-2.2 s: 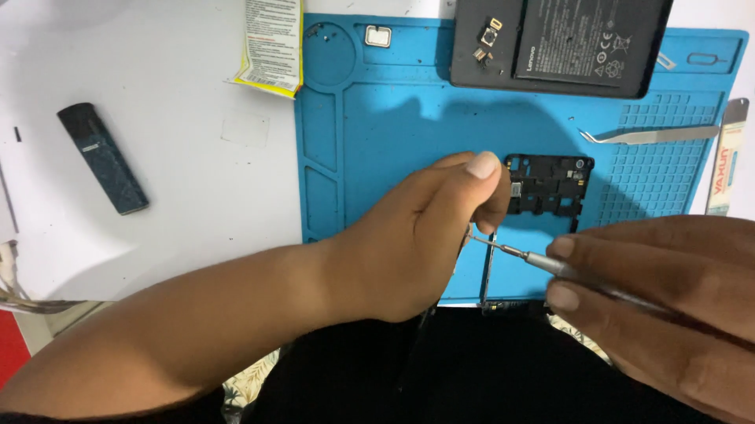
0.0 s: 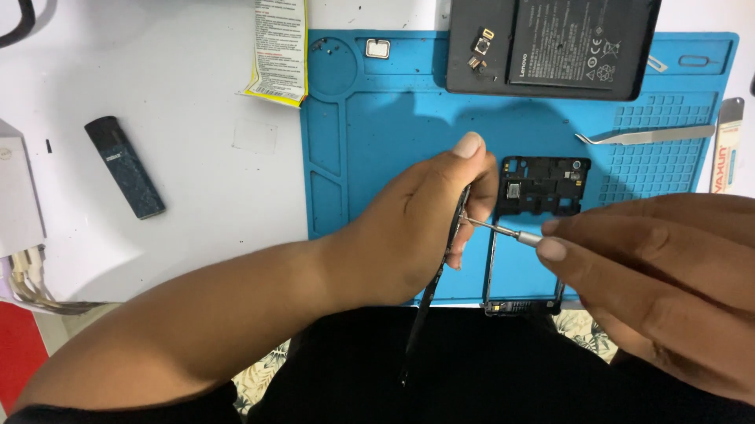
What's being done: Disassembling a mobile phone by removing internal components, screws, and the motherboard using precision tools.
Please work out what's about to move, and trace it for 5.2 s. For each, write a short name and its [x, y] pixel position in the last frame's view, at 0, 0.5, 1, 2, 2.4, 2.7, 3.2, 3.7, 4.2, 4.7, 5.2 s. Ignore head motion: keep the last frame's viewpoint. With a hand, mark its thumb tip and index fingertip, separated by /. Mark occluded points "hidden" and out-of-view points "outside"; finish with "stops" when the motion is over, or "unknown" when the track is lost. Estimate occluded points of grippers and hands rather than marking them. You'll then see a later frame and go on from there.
opened black phone with exposed motherboard: [434, 280] [434, 276] [430, 279] [423, 296] [430, 285] [461, 268] [472, 217] [483, 204] [487, 221] [499, 222] [511, 224]
silver precision screwdriver with red cap: hidden hidden [605, 230] [495, 243] [531, 175] [577, 54] [659, 115] [662, 131] [662, 124] [684, 144] [694, 190]
left hand: [473, 140]/[472, 223] [470, 133]/[472, 218] [471, 118]/[491, 225] [480, 121]/[513, 258] [484, 110]/[546, 240] [493, 204]/[525, 169] [400, 64]/[560, 81] [421, 66]/[560, 96] [436, 86]/[565, 124] [446, 113]/[564, 134] [476, 172]/[574, 152]

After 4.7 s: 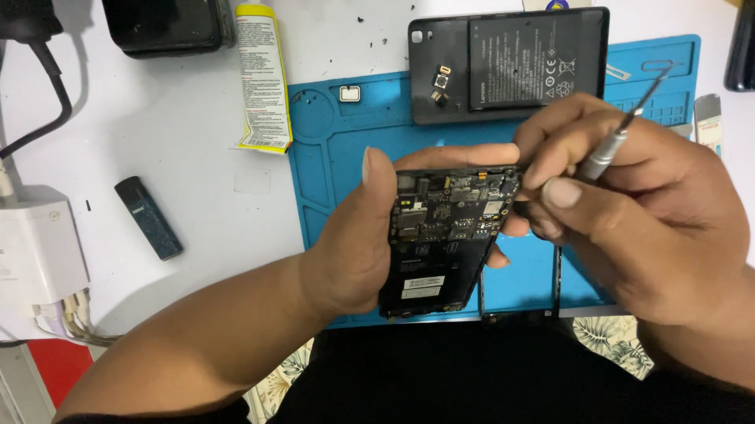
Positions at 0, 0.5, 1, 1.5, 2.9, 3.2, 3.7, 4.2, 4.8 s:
opened black phone with exposed motherboard: [446, 243] [451, 245] [458, 257] [468, 259] [481, 257] [453, 251] [448, 257] [444, 261] [445, 263]
silver precision screwdriver with red cap: [599, 160] [613, 201] [640, 268] [589, 272] [585, 259] [617, 201] [592, 177] [583, 166] [533, 153]
left hand: [373, 158]/[506, 156] [378, 213]/[506, 175] [385, 280]/[515, 207] [424, 280]/[515, 216] [436, 263]/[518, 222] [389, 170]/[507, 173] [384, 154]/[506, 158] [373, 150]/[506, 140] [372, 137]/[489, 136]
right hand: [553, 185]/[530, 179] [526, 215]/[540, 213] [534, 249]/[541, 230] [523, 262]/[538, 233] [511, 265]/[553, 231] [559, 197]/[535, 165] [526, 190]/[526, 170] [513, 169]/[520, 161] [491, 160]/[496, 164]

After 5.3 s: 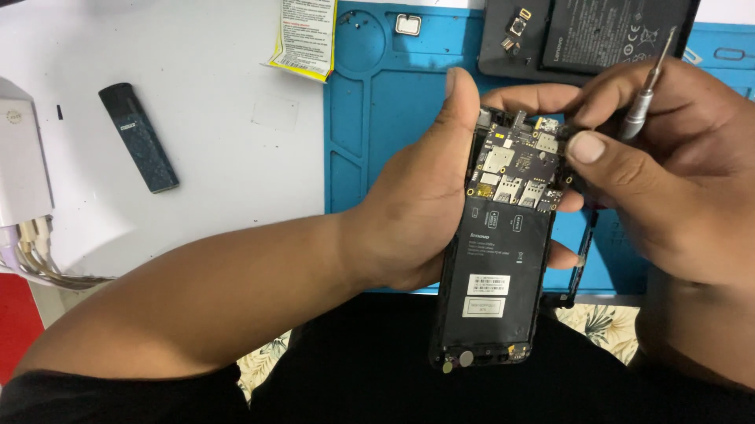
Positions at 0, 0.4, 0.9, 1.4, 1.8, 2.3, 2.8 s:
opened black phone with exposed motherboard: [503, 232] [501, 236] [501, 235] [504, 235] [510, 233] [532, 250] [527, 244]
silver precision screwdriver with red cap: [634, 122] [646, 124] [663, 126] [686, 134] [694, 137] [700, 160] [694, 154]
left hand: [461, 74]/[574, 99] [463, 74]/[577, 101] [467, 78]/[589, 100] [471, 77]/[604, 100] [474, 89]/[606, 101] [538, 185]/[604, 104] [535, 162]/[600, 101]
right hand: [574, 136]/[588, 121] [581, 132]/[599, 121] [599, 141]/[615, 121] [621, 159]/[641, 127] [621, 153]/[627, 122] [624, 189]/[627, 168] [631, 184]/[634, 160]

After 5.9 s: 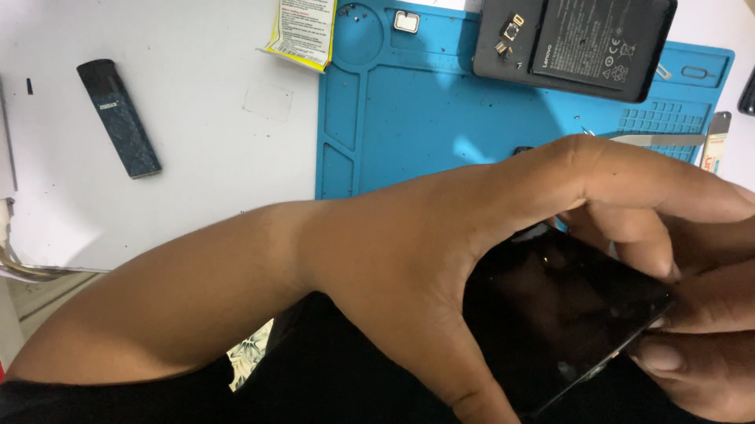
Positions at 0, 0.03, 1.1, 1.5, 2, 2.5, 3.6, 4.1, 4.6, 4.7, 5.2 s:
opened black phone with exposed motherboard: [557, 316] [558, 316] [513, 221] [508, 229] [501, 189] [472, 135] [646, 219] [597, 196] [583, 188] [582, 182] [588, 183]
silver precision screwdriver with red cap: hidden hidden [749, 187] [704, 196] [641, 103] [652, 148] [648, 108] stops
left hand: outside outside [508, 72]/[609, 134] [515, 80]/[599, 141] [455, 40]/[562, 71] outside [597, 225]/[599, 206] [578, 210]/[597, 170] [562, 198]/[578, 173] [568, 192]/[585, 160] [571, 192]/[588, 153]
right hand: [723, 367]/[732, 313] [723, 367]/[732, 313] [681, 173]/[665, 142] [627, 176]/[626, 144] [654, 127]/[657, 102] [629, 138]/[645, 122] [728, 123]/outside [695, 152]/[724, 118] [671, 146]/[732, 103] [675, 144]/[738, 99] [687, 146]/[744, 132]

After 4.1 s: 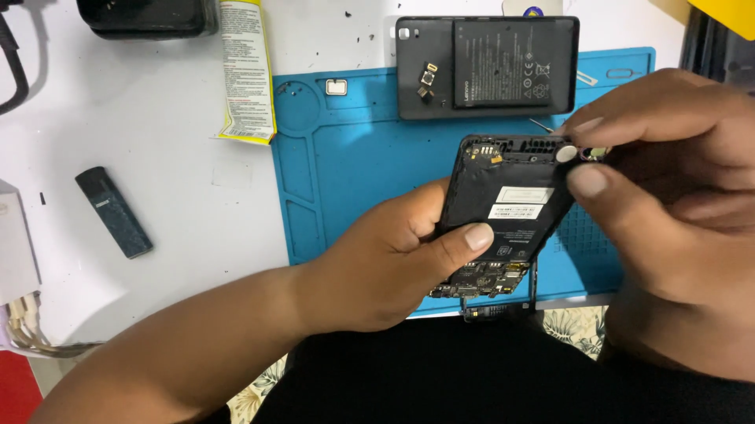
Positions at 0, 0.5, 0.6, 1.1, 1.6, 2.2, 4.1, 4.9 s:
opened black phone with exposed motherboard: [510, 214] [501, 207] [497, 203] [498, 204] [510, 211] [432, 167] [473, 180] [483, 188]
curved metal tweezers: [534, 155] [534, 155] [534, 155] [534, 155] [534, 155] [534, 155] [685, 169] [615, 187]
left hand: [484, 232]/[513, 189] [477, 221]/[502, 192] [476, 217]/[502, 180] [476, 217]/[503, 174] [483, 227]/[515, 186] [424, 165]/[441, 135] [453, 195]/[435, 205] [464, 210]/[466, 186]
right hand: [584, 163]/[598, 130] [567, 159]/[603, 116] [570, 156]/[607, 111] [573, 159]/[611, 142] [583, 189]/[635, 168] [651, 99]/[648, 80] [674, 180]/[679, 138] [615, 242]/[627, 169]

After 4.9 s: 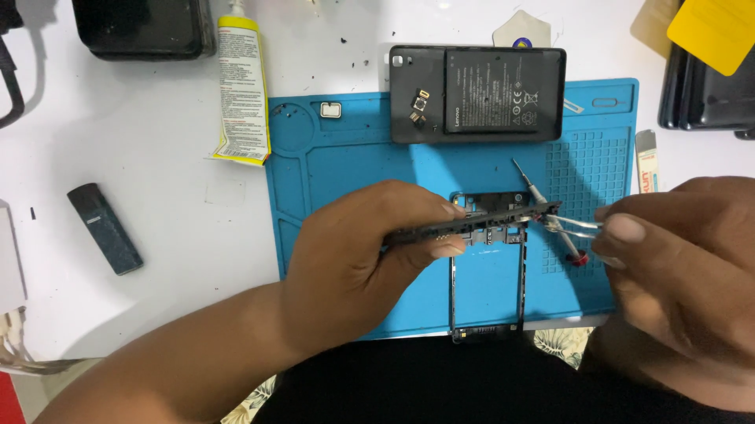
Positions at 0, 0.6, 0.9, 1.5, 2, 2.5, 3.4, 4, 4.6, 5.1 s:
opened black phone with exposed motherboard: [470, 225] [468, 226] [457, 220] [445, 224] [439, 219] [440, 222] [440, 225] [437, 227] [444, 227] [451, 225]
curved metal tweezers: [596, 228] [578, 221] [564, 193] [556, 183] [546, 173] [546, 174] [548, 153] [533, 176] [562, 162] [605, 146]
left hand: [451, 247]/[454, 220] [450, 244]/[442, 239] [441, 232]/[433, 228] [439, 219]/[457, 187] [440, 210]/[453, 180] [440, 212]/[457, 178] [439, 203]/[454, 191] [443, 210]/[448, 207] [445, 212]/[460, 197] [441, 218]/[456, 195]
right hand: [598, 276]/[606, 214] [606, 249]/[585, 201] [583, 225]/[566, 179] [572, 188]/[554, 161] [563, 176]/[540, 153] [566, 173]/[537, 153] [560, 161]/[536, 129] [497, 176]/[514, 169] [527, 166]/[532, 161] [606, 180]/[578, 144]

